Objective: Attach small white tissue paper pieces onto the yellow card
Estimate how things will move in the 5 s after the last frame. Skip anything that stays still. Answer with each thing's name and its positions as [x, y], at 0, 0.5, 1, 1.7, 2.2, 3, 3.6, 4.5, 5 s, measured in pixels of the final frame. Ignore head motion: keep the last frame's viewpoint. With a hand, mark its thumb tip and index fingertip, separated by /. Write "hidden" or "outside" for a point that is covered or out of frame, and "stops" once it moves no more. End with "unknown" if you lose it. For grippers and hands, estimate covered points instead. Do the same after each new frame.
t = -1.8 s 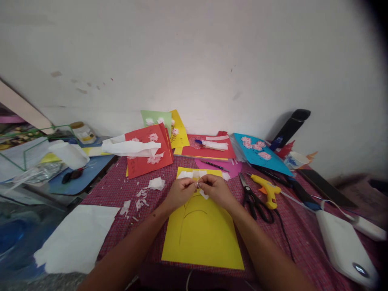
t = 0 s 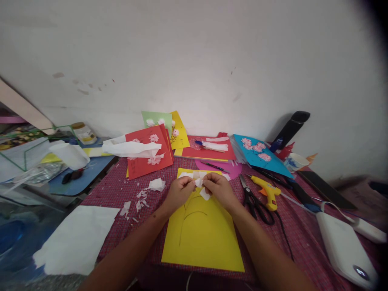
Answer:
small white tissue piece: [199, 182] [197, 182] [200, 184] [198, 178] [197, 185] [198, 182] [198, 181] [192, 178] [193, 175]
left hand: [194, 183]/[195, 188] [192, 181]/[194, 187] [194, 184]/[195, 189] [189, 179]/[191, 183] [192, 183]/[193, 187] [195, 181]/[195, 184] [195, 184]/[195, 180] [195, 180]/[198, 179] [196, 187]/[201, 185]
right hand: [204, 182]/[205, 185] [204, 182]/[203, 181] [201, 182]/[202, 187] [206, 176]/[207, 182] [202, 182]/[201, 186] [203, 183]/[203, 185] [206, 179]/[203, 181] [213, 198]/[203, 193] [211, 193]/[207, 192]

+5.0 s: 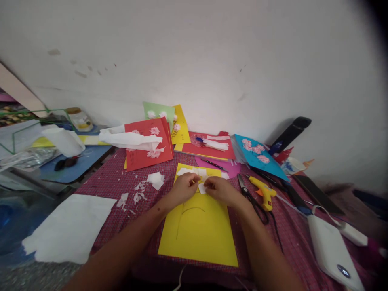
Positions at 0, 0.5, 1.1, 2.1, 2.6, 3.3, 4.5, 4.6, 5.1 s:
small white tissue piece: [202, 188] [202, 184] [202, 185] [205, 182] [203, 184] [202, 182] [203, 182] [203, 182] [200, 176]
left hand: [196, 183]/[201, 181] [199, 188]/[205, 179] [204, 188]/[208, 180] [205, 188]/[207, 178] [201, 182]/[204, 176] [200, 180]/[200, 179] [202, 182]/[203, 183] [202, 182]/[201, 182] [197, 174]/[195, 175]
right hand: [210, 190]/[206, 189] [208, 185]/[208, 189] [206, 187]/[205, 191] [211, 182]/[210, 184] [208, 183]/[208, 185] [204, 185]/[204, 185] [204, 182]/[206, 185] [205, 181]/[207, 185] [211, 179]/[212, 182]

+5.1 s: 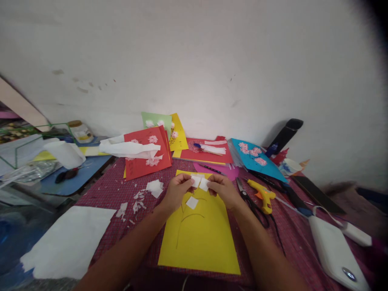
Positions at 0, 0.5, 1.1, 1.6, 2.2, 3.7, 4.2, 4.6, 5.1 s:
small white tissue piece: [197, 182] [197, 181] [201, 185] [201, 187] [200, 184] [203, 190] [204, 188] [203, 189] [202, 192]
left hand: [194, 180]/[192, 181] [196, 182]/[195, 182] [195, 189]/[201, 189] [201, 192]/[203, 190] [196, 186]/[197, 189] [198, 195]/[199, 198] [189, 188]/[190, 191] [151, 187]/[150, 192] [194, 188]/[196, 185]
right hand: [208, 184]/[210, 187] [204, 196]/[206, 199] [205, 186]/[207, 191] [203, 183]/[205, 191] [204, 182]/[207, 190] [206, 190]/[205, 190] [209, 186]/[208, 187] [206, 188]/[206, 188] [206, 191]/[206, 191]

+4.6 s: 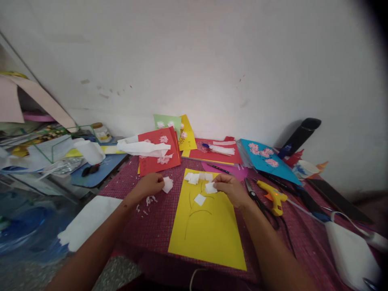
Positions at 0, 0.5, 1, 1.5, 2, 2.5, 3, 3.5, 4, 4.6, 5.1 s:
left hand: [162, 183]/[161, 187] [202, 185]/[204, 182] [208, 197]/[209, 191] [207, 195]/[206, 187] [205, 190]/[207, 192] [203, 186]/[202, 187] [201, 188]/[205, 190] [199, 190]/[207, 186] [202, 188]/[206, 188] stops
right hand: [214, 185]/[213, 186] [213, 188]/[213, 188] [214, 184]/[215, 187] [210, 182]/[212, 188] [208, 179]/[209, 188] [207, 185]/[207, 188] [206, 188]/[206, 187] [207, 187]/[208, 189] [207, 187]/[207, 190] [205, 188]/[205, 187] [207, 183]/[206, 191]

